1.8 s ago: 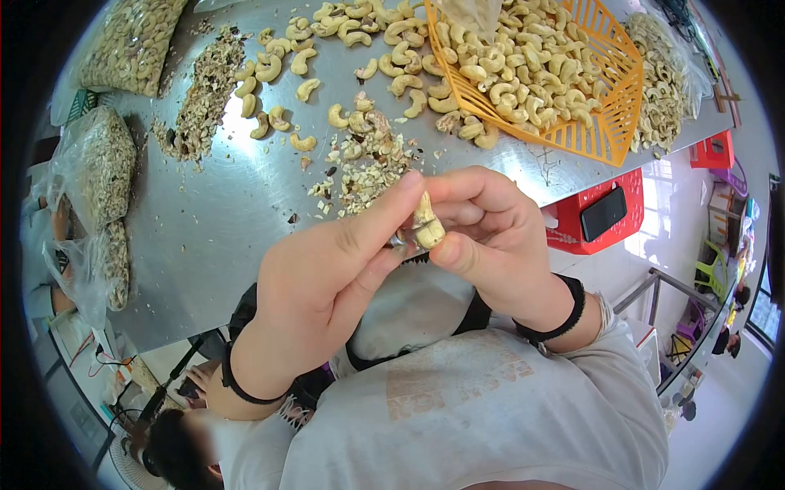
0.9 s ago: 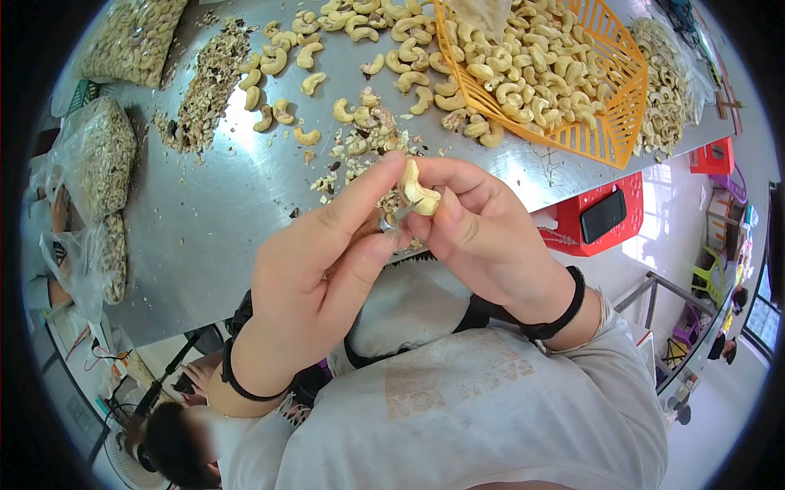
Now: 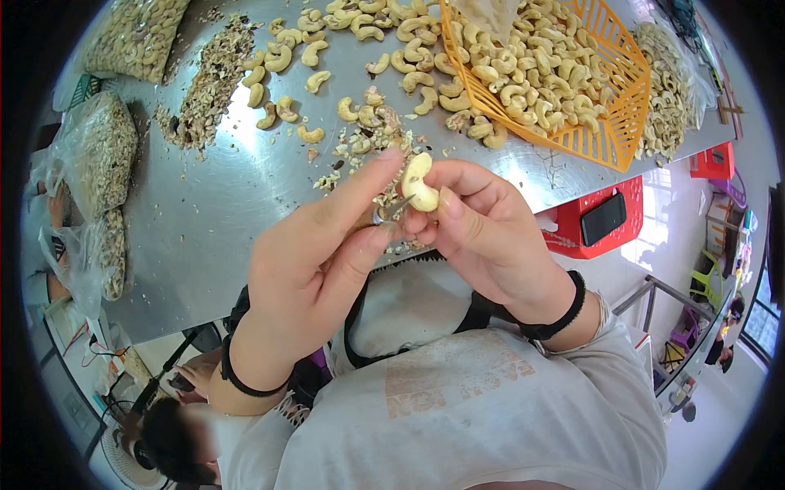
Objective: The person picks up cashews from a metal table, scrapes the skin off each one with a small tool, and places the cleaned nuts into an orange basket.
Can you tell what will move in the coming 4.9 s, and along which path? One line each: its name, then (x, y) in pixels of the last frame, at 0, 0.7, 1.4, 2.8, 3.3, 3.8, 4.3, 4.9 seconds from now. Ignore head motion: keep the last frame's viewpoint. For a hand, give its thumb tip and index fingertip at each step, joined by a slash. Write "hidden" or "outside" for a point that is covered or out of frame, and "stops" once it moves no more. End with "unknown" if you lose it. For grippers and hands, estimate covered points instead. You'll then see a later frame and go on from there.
small wooden-handled scraping knife: (385, 217) (379, 214) (383, 214) (372, 226) (382, 220) (386, 227) (378, 230) (390, 233)
cashew nut: (417, 184) (434, 183) (409, 199) (415, 214) (409, 221) (421, 222) (416, 214) (423, 213)
left hand: (377, 233)/(391, 163) (380, 232)/(398, 187) (379, 232)/(397, 171) (373, 243)/(395, 184) (377, 240)/(406, 186) (389, 244)/(409, 194) (379, 245)/(389, 204) (387, 254)/(401, 190)
right hand: (453, 199)/(408, 171) (440, 198)/(414, 164) (413, 223)/(403, 178) (424, 235)/(408, 200) (416, 238)/(403, 184) (423, 238)/(414, 184) (431, 206)/(411, 182) (427, 244)/(419, 177)

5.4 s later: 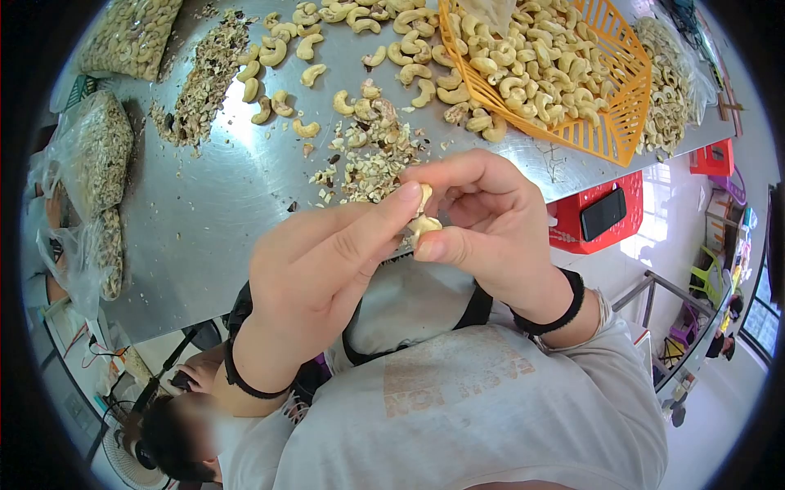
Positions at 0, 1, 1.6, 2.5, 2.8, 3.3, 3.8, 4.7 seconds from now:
small wooden-handled scraping knife: (402, 233) (367, 216) (366, 217) (372, 231) (356, 211) (288, 129) (316, 113) (371, 207)
cashew nut: (422, 213) (411, 210) (410, 194) (410, 208) (418, 199) hidden hidden hidden
cashew nut: (342, 103) (342, 103) (342, 103) (342, 103) (342, 103) (342, 103) (346, 113) (426, 191)
left hand: (380, 243)/(413, 193) (372, 240)/(384, 179) (364, 236)/(379, 170) (369, 239)/(383, 175) (356, 234)/(378, 190) (300, 144)/(304, 106) (336, 123)/(331, 101) (381, 224)/(393, 166)
right hand: (416, 249)/(417, 178) (415, 251)/(407, 183) (434, 200)/(392, 170) (419, 229)/(413, 196) (423, 221)/(423, 191) (605, 102)/(624, 72) (473, 175)/(478, 145) (434, 209)/(440, 183)

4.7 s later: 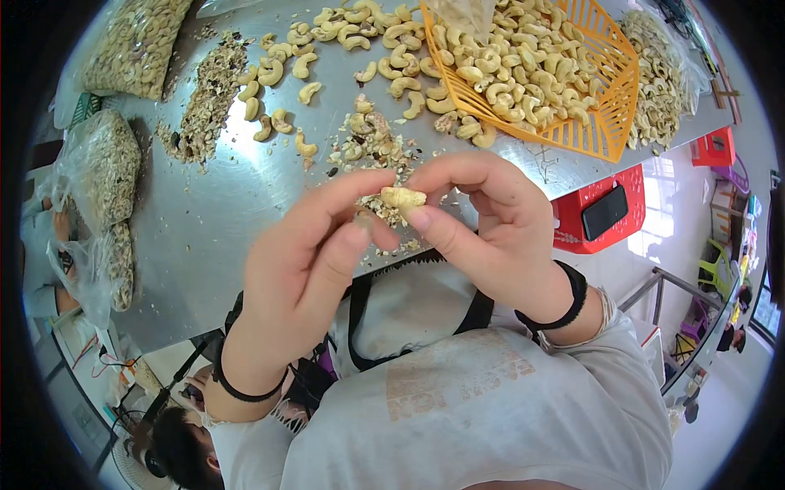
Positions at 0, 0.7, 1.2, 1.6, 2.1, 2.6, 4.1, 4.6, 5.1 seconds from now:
small wooden-handled scraping knife: (359, 214) (291, 145) (293, 93) (330, 194) (352, 221) hidden (347, 228) (204, 138) (235, 111)
cashew nut: (308, 92) (308, 92) (308, 94) (383, 185) (408, 190) (417, 197) (401, 217) hidden hidden
left hand: (368, 229)/(379, 176) (303, 145)/(313, 121) (300, 104)/(289, 85) (355, 191)/(358, 163) (367, 234)/(383, 176) (380, 230)/(405, 172) (382, 244)/(385, 204) (232, 134)/(231, 120) (253, 109)/(241, 115)
right hand: (419, 214)/(423, 189) (597, 83)/(624, 60) (499, 150)/(505, 124) (418, 186)/(407, 172) (420, 216)/(412, 195) (426, 225)/(426, 202) (414, 230)/(407, 187) (637, 74)/(646, 58) (490, 146)/(496, 116)

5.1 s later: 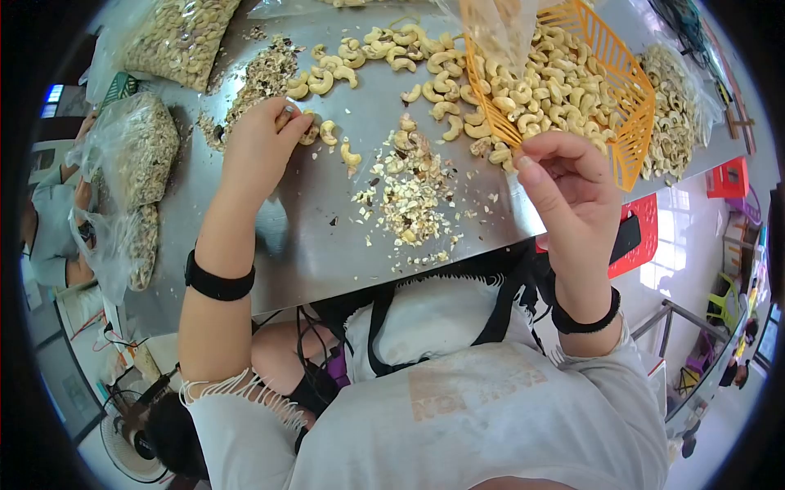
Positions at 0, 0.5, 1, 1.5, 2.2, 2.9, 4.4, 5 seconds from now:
small wooden-handled scraping knife: (287, 114) (387, 233) (404, 224) (405, 216) (296, 136) (373, 218) (409, 255) (404, 254)
cashew nut: (298, 115) (429, 216) (437, 210) (439, 220) hidden hidden hidden hidden
cashew nut with dark skin patch: (310, 135) (310, 135) (310, 135) (310, 135) (310, 133) (419, 218) (437, 249) (431, 256)
left hand: (305, 114)/(291, 118) (406, 219)/(412, 208) (411, 235)/(424, 180) (403, 218)/(428, 190) (305, 141)/(300, 123) (411, 237)/(403, 217) (409, 263)/(441, 212) (411, 272)/(426, 219)
right hand: (524, 171)/(531, 145) (439, 221)/(418, 210) (452, 231)/(444, 194) (447, 246)/(447, 204) (586, 146)/(603, 117) (433, 238)/(429, 213) (455, 255)/(448, 246) (449, 259)/(442, 247)

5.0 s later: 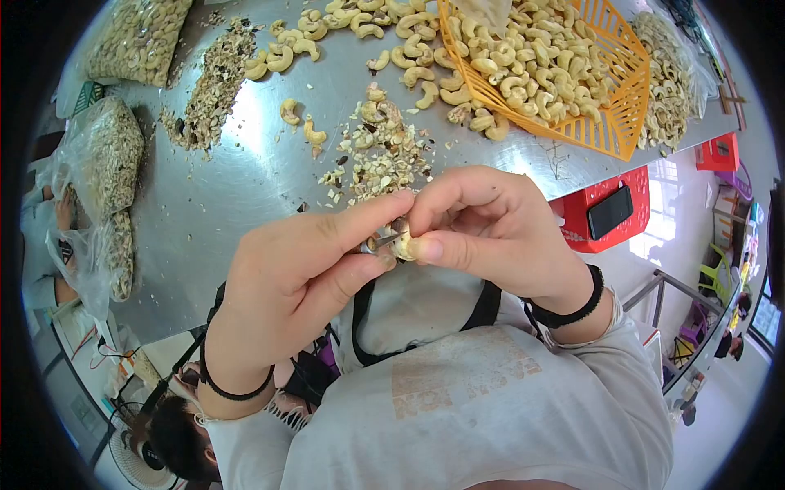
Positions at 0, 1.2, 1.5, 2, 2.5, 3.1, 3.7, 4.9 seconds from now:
small wooden-handled scraping knife: (370, 245) (376, 222) (368, 214) (363, 231) (366, 229) (345, 219) (368, 228) (372, 223)
cashew nut with dark skin patch: (404, 244) (403, 224) (395, 220) (399, 222) (396, 220) (400, 216) (401, 210) (399, 203)
left hand: (380, 266)/(394, 201) (374, 236)/(398, 188) (365, 224)/(385, 191) (371, 243)/(382, 185) (372, 246)/(384, 201) (353, 222)/(363, 166) (365, 237)/(381, 177) (368, 236)/(375, 161)
right hand: (424, 248)/(415, 234) (417, 231)/(421, 218) (417, 229)/(421, 218) (412, 232)/(415, 218) (415, 230)/(426, 227) (416, 227)/(425, 217) (416, 226)/(428, 215) (424, 198)/(414, 198)

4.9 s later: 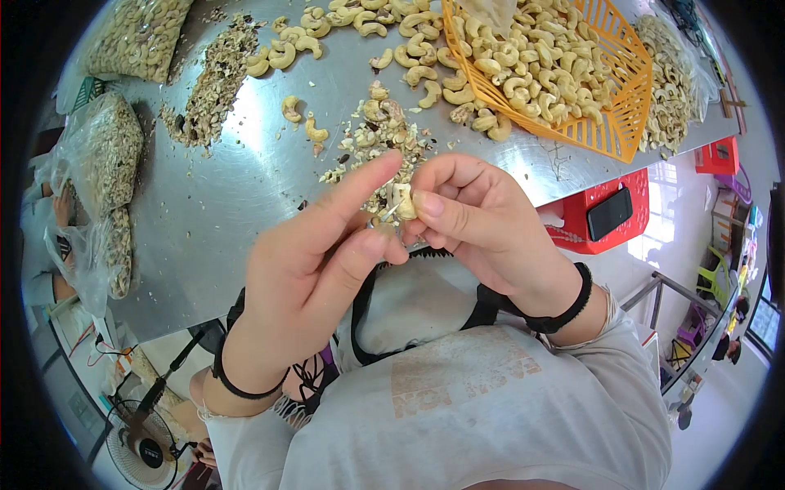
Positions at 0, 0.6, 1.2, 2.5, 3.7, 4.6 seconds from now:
small wooden-handled scraping knife: (375, 222) (367, 219) (381, 227) (385, 233) (335, 286) (358, 265)
cashew nut with dark skin patch: (405, 202) (408, 201) (410, 201) (414, 211) (413, 220) (382, 243)
left hand: (371, 235)/(379, 159) (369, 234)/(380, 169) (370, 234)/(389, 166) (385, 243)/(398, 186) (339, 307)/(361, 254) (362, 286)/(370, 206)
right hand: (428, 198)/(418, 198) (436, 190)/(417, 201) (434, 189)/(413, 202) (430, 187)/(417, 188) (425, 188)/(396, 205) (391, 261)/(384, 243)

